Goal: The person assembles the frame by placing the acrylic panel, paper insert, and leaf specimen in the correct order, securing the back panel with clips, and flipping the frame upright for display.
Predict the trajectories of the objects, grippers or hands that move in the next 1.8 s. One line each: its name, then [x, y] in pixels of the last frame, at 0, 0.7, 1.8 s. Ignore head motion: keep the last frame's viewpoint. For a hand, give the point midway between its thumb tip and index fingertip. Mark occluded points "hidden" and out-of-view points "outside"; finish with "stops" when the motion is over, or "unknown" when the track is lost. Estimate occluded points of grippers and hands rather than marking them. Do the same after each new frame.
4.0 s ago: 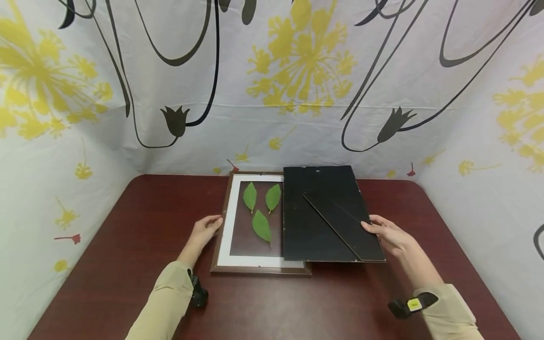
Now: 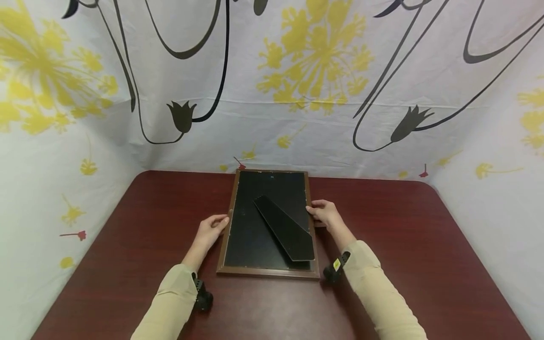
right hand: [314, 206] [313, 200] [304, 175]

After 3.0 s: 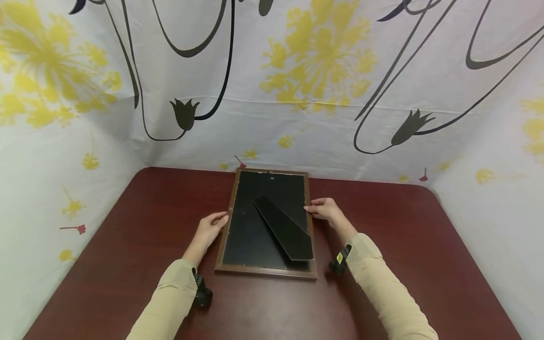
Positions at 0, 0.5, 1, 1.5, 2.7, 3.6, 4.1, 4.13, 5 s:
black backing board with stand: [269, 220] [279, 220] stops
brown wooden picture frame: [269, 221] [279, 221] stops
left hand: [231, 215] [242, 216] [244, 218] [245, 219] stops
right hand: [314, 204] [324, 208] stops

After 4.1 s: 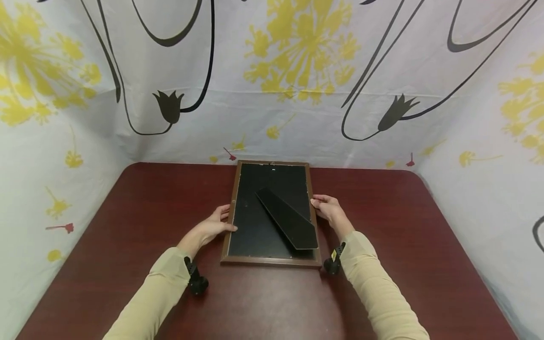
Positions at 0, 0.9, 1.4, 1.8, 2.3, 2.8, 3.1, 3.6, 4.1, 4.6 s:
left hand: [238, 217] [236, 215] [236, 216] [235, 212] [239, 191] [241, 178] [243, 178] [240, 175] [242, 178] [259, 170]

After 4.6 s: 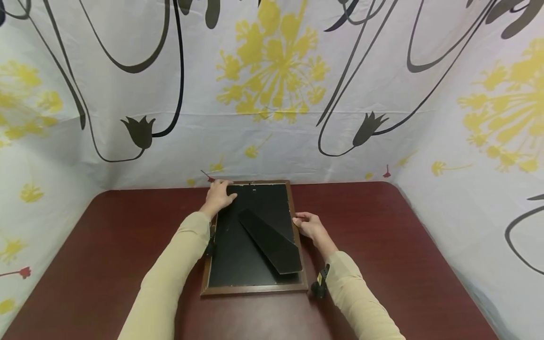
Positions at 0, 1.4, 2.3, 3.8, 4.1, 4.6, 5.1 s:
left hand: [239, 189] [247, 185] [219, 214] unknown
right hand: [300, 218] [299, 218] [299, 217] [275, 264] [270, 263] stops

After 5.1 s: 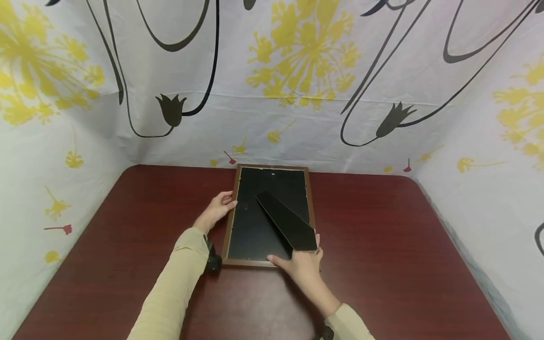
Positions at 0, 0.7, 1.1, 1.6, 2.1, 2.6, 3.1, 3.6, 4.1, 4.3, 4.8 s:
right hand: [287, 242] [319, 230] [318, 228] [317, 220] [316, 195] [313, 189] [312, 186] [312, 188] [314, 199] [313, 199] [318, 192]

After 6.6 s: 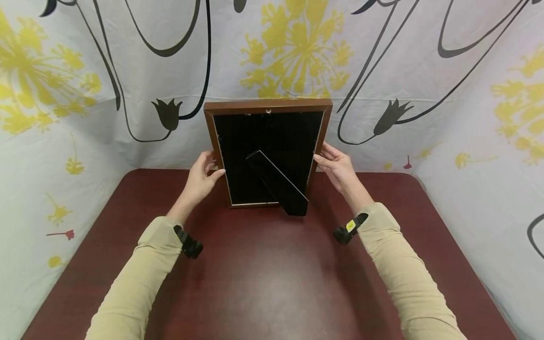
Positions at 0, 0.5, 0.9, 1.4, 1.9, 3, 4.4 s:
black backing board with stand: [268, 161] [264, 160] [264, 160] [264, 160] [264, 163] [275, 174] [275, 175]
brown wooden picture frame: [268, 157] [264, 155] [264, 155] [264, 155] [264, 156] [275, 164] [276, 165]
left hand: [225, 160] [221, 161] [220, 162] [221, 164] [220, 170] [228, 185] [225, 193]
right hand: [324, 150] [320, 152] [315, 179] [299, 195] [302, 200] [310, 221] [323, 186]

